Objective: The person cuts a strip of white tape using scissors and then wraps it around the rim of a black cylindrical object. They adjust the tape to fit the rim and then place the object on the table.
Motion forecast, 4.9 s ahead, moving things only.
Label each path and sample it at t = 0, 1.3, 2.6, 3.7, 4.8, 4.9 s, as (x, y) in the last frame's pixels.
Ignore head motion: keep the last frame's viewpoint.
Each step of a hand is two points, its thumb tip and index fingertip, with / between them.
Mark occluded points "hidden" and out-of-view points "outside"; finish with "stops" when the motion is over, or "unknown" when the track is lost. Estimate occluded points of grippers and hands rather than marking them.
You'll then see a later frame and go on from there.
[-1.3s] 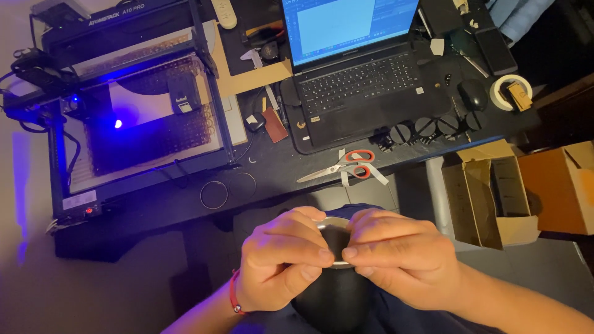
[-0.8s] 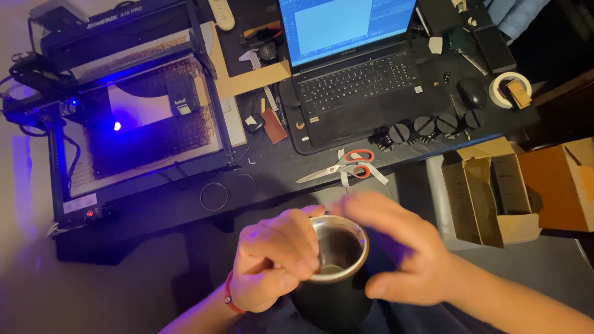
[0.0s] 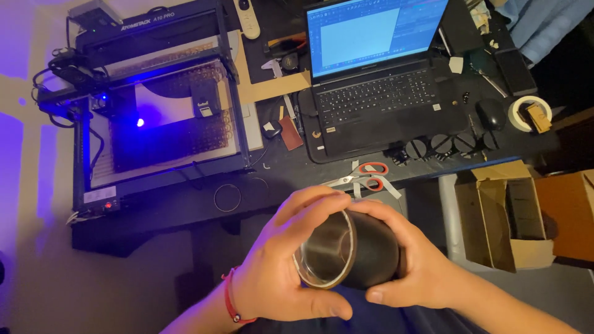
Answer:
black cup with steel rim: (348, 250) (352, 273) (291, 162) (268, 160) stops
red and grey scissors: (357, 177) (357, 177) (357, 177) (348, 180) (461, 302) (462, 302)
left hand: (345, 318)/(345, 203) (333, 271)/(347, 258) (206, 218)/(206, 215) (279, 236)/(283, 230) (365, 208)/(361, 219) (350, 202)/(351, 214)
right hand: (369, 297)/(350, 207) (384, 259)/(366, 228) (283, 190)/(301, 152) (368, 183)/(358, 172) (465, 330)/(462, 300) (465, 331)/(462, 298)

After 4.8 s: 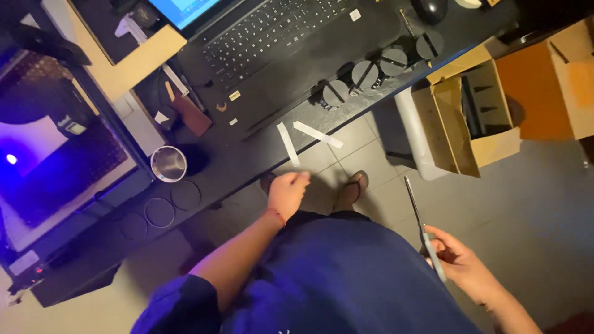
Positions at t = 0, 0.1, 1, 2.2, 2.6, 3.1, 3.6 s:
red and grey scissors: (423, 232) (424, 232) (389, 192) (294, 140) (235, 156) (222, 161) (261, 200)
strip of white tape: (288, 144) (288, 144) (291, 146) (288, 197) (249, 203) (190, 194) (128, 193)
left hand: (303, 173)/(304, 186) (288, 170)/(294, 181) (296, 163)/(297, 172) (293, 217)/(293, 224) (240, 217)/(241, 211) (191, 207)/(195, 211) (121, 214)/(130, 214)
right hand: (429, 261)/(424, 230) (429, 261)/(424, 228) (388, 229)/(390, 191) (282, 193)/(288, 142) (244, 208)/(236, 156) (236, 220)/(216, 162) (296, 240)/(256, 186)

